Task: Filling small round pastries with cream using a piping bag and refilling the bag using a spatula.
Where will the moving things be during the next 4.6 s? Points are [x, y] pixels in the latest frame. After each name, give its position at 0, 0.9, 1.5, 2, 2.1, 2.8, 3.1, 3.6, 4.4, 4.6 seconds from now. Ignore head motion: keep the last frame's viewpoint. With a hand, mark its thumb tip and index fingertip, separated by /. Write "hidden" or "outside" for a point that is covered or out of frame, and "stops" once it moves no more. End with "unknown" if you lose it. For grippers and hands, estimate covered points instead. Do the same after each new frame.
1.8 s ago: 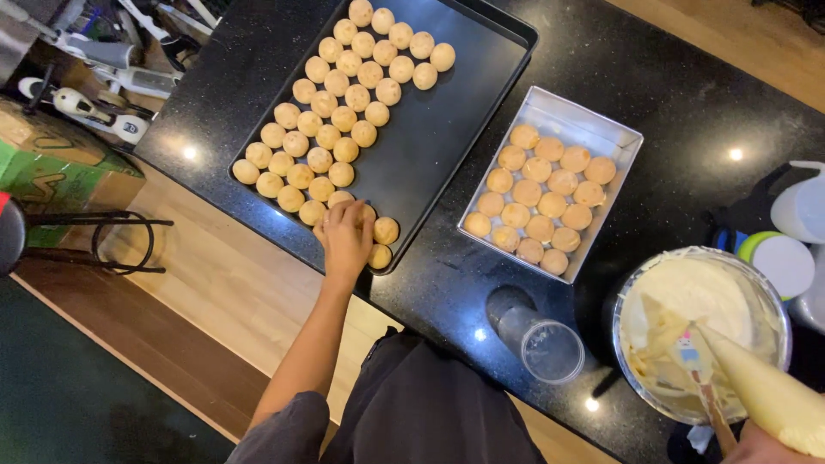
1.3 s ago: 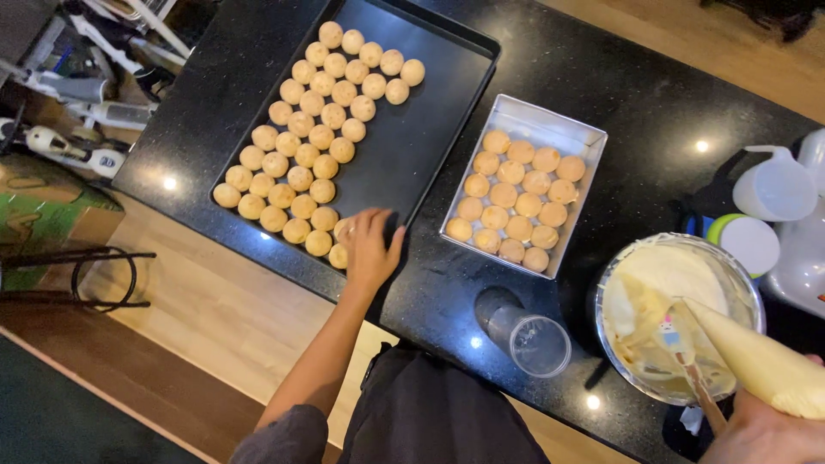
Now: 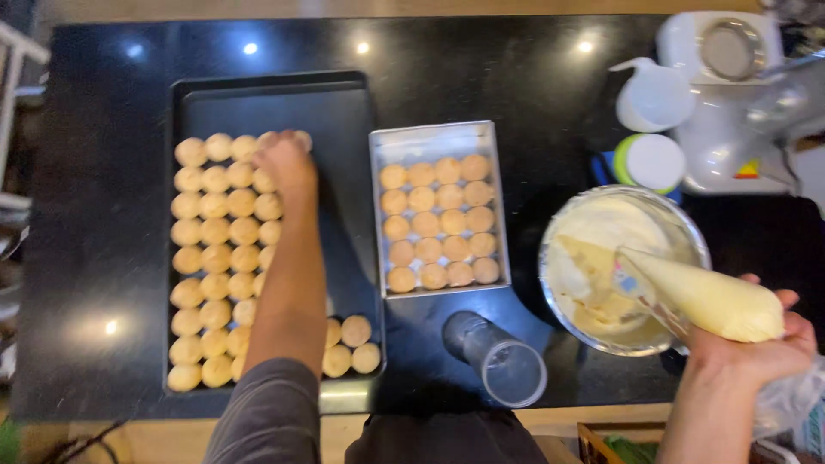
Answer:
cream-filled piping bag: [712, 299] [722, 302] [730, 306] [725, 303] [720, 301] [710, 297] [706, 296] [699, 302] [740, 330] [742, 333]
small round pastry: [299, 142] [658, 253] [662, 277] [653, 277] [651, 278] [643, 278] [642, 278] [633, 280] [634, 321] [613, 338]
left hand: [302, 135]/[285, 124] [626, 252]/[630, 219] [645, 288]/[634, 241] [639, 287]/[627, 245] [637, 287]/[626, 245] [632, 288]/[620, 248] [630, 288]/[618, 247] [622, 288]/[611, 252] [605, 325]/[629, 293] [574, 339]/[606, 322]
right hand: [794, 321]/[787, 323] [822, 317]/[808, 344] outside/[814, 342] outside/[814, 338] outside/[808, 336] [820, 294]/[797, 325] [815, 293]/[794, 324] [803, 301]/[779, 327] outside outside

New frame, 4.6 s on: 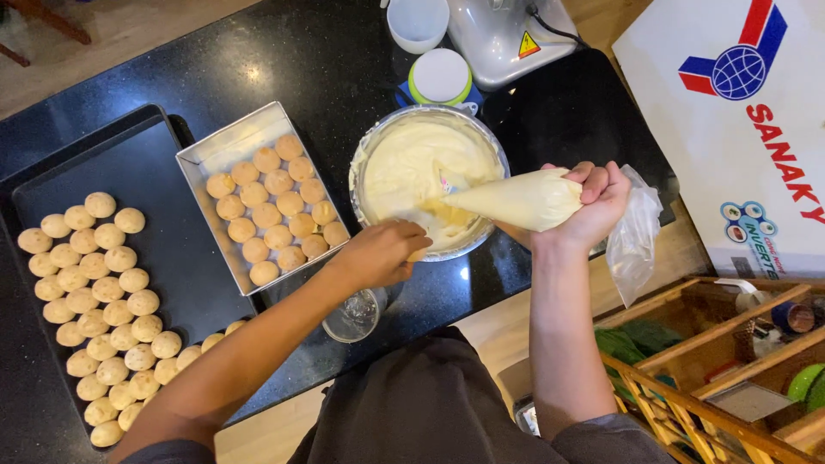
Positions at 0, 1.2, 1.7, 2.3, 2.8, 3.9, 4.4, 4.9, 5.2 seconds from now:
cream-filled piping bag: [522, 201] [536, 217] [547, 207] [510, 183] [472, 186] [473, 186] [471, 187] [477, 184] [479, 187]
small round pastry: [415, 251] [270, 127] stops
small round pastry: [129, 220] [129, 220] [124, 210] [178, 164] [351, 175] [372, 189] [377, 189] [381, 191] [385, 192]
left hand: [404, 266]/[426, 241] [289, 143]/[287, 135] [169, 191]/[149, 182] [188, 170]/[187, 168] [342, 184]/[350, 154] [377, 206]/[374, 170] [382, 205]/[376, 170] [382, 207]/[376, 171] [385, 203]/[382, 176]
right hand: [617, 167]/[592, 197] [617, 191]/[598, 216] [623, 194]/[605, 221] [577, 160]/[566, 172] [555, 153]/[538, 194] [559, 138]/[539, 181] [547, 136]/[533, 178] [551, 141]/[537, 179] [554, 149]/[541, 182]

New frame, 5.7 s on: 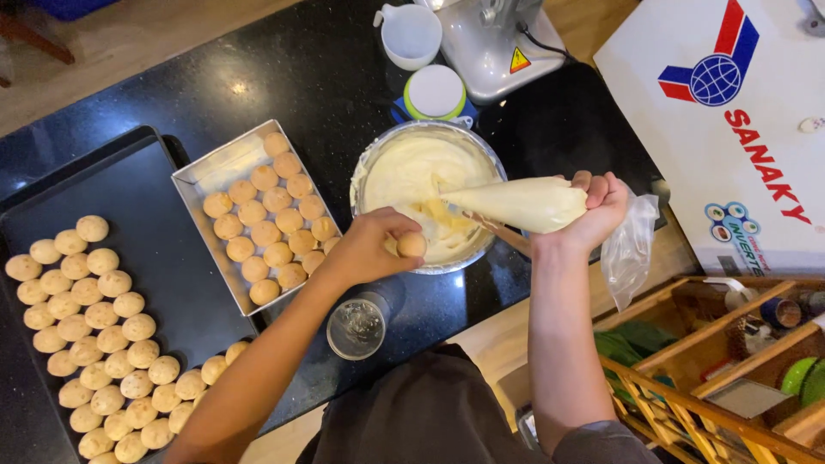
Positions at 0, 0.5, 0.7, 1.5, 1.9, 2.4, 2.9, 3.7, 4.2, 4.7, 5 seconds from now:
cream-filled piping bag: [525, 204] [547, 213] [543, 213] [534, 207] [536, 211] [536, 210] [524, 210] [502, 210] [480, 214] [489, 215] [488, 214]
small round pastry: [410, 244] [319, 213] [238, 170] [255, 166] [234, 175] [255, 166] stops
small round pastry: [91, 228] [91, 228] [91, 228] [91, 228] [91, 228] [91, 228] [112, 222] [149, 190] [363, 209] [387, 215] [390, 214]
left hand: [418, 262]/[416, 232] [335, 225]/[327, 205] [270, 168]/[247, 171] [273, 163]/[262, 171] [260, 180]/[242, 169] [263, 178]/[259, 166] [125, 219]/[110, 212] [158, 192]/[155, 191] [357, 213]/[364, 189] [396, 229]/[388, 198] [397, 227]/[391, 197]
right hand: [612, 179]/[594, 208] [627, 189]/[612, 215] [620, 188]/[606, 214] [603, 174]/[597, 201] [608, 182]/[599, 207] [610, 187]/[598, 214] unknown

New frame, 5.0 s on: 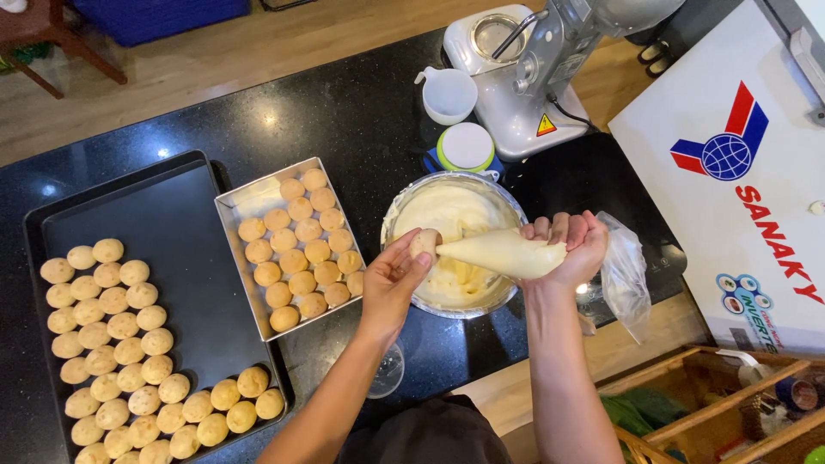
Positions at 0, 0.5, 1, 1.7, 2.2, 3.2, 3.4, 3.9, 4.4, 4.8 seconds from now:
cream-filled piping bag: [512, 253] [504, 253] [506, 253] [526, 253] [538, 260] [546, 263] [554, 265] [572, 267] [588, 268] [513, 238]
small round pastry: [425, 245] [424, 245] [423, 244] [417, 251] [449, 299] [263, 204] [265, 206] [268, 198] stops
small round pastry: [108, 250] [108, 250] [108, 250] [108, 250] [108, 250] [108, 250] [108, 250] [108, 250] [113, 227] [208, 199]
left hand: [427, 258]/[422, 230] [426, 256]/[421, 230] [425, 256]/[418, 228] [417, 260]/[413, 236] [434, 315]/[455, 289] [279, 205]/[264, 200] [272, 211]/[262, 202] [202, 207]/[199, 204] [165, 208]/[158, 204] [221, 201]/[217, 197]
right hand: [590, 212]/[573, 249] [581, 215]/[564, 250] [581, 218]/[565, 252] [608, 230]/[587, 255] [620, 245]/[600, 270] [620, 246]/[601, 271] [631, 250]/[609, 272] unknown

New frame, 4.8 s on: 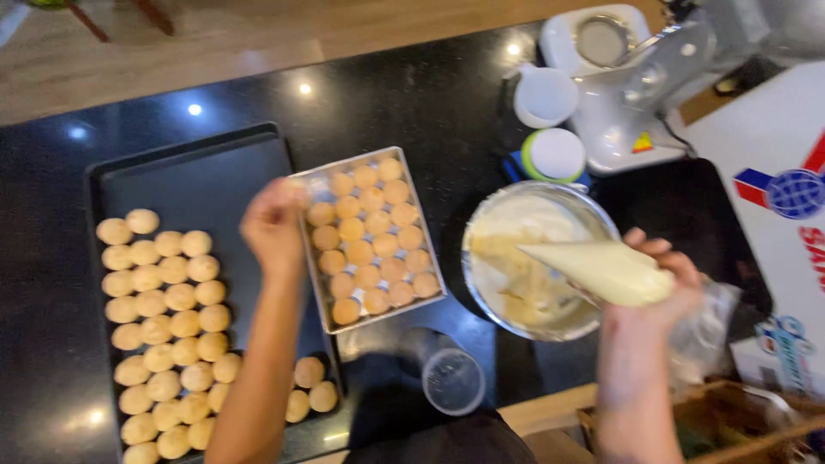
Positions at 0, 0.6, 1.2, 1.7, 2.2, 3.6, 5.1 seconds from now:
cream-filled piping bag: [606, 268] [620, 292] [617, 303] [621, 301] [613, 301] [663, 312] [626, 313]
small round pastry: [291, 193] [552, 287] [554, 297] [551, 294] [552, 294] [557, 313] [321, 212]
left hand: [295, 193]/[290, 188] [517, 288]/[517, 249] [534, 304]/[527, 262] [533, 300]/[526, 260] [534, 301]/[528, 263] [537, 319]/[538, 286] [308, 221]/[314, 204]
right hand: [678, 265]/[671, 276] [729, 274]/[707, 308] [736, 263]/[708, 308] [739, 266]/[708, 310] [729, 265]/[700, 309] [778, 302]/[741, 329] [718, 300]/[694, 327]

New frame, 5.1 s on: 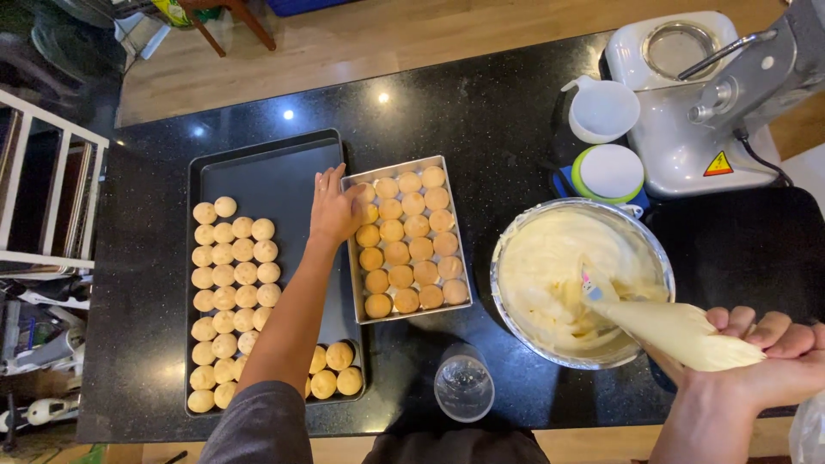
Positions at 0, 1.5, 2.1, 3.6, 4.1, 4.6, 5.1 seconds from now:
cream-filled piping bag: [683, 333] [418, 444] outside stops
small round pastry: [362, 193] [199, 384] stops
empty rectangular metal pan: hidden hidden hidden [537, 321] [600, 393] outside [677, 332]
empty rectangular metal pan: hidden hidden hidden hidden [527, 298] [482, 409] hidden
left hand: [355, 202]/[362, 186] [203, 348]/[276, 290] [513, 417]/[513, 416] [484, 331]/[480, 337] [499, 322]/[476, 319] [437, 420]/[426, 406] unknown
right hand: [814, 335]/[772, 362] [416, 377]/[438, 360] [572, 415]/[579, 408] [576, 357]/[573, 356] [613, 446]/[617, 432] outside [786, 460]/[765, 415]

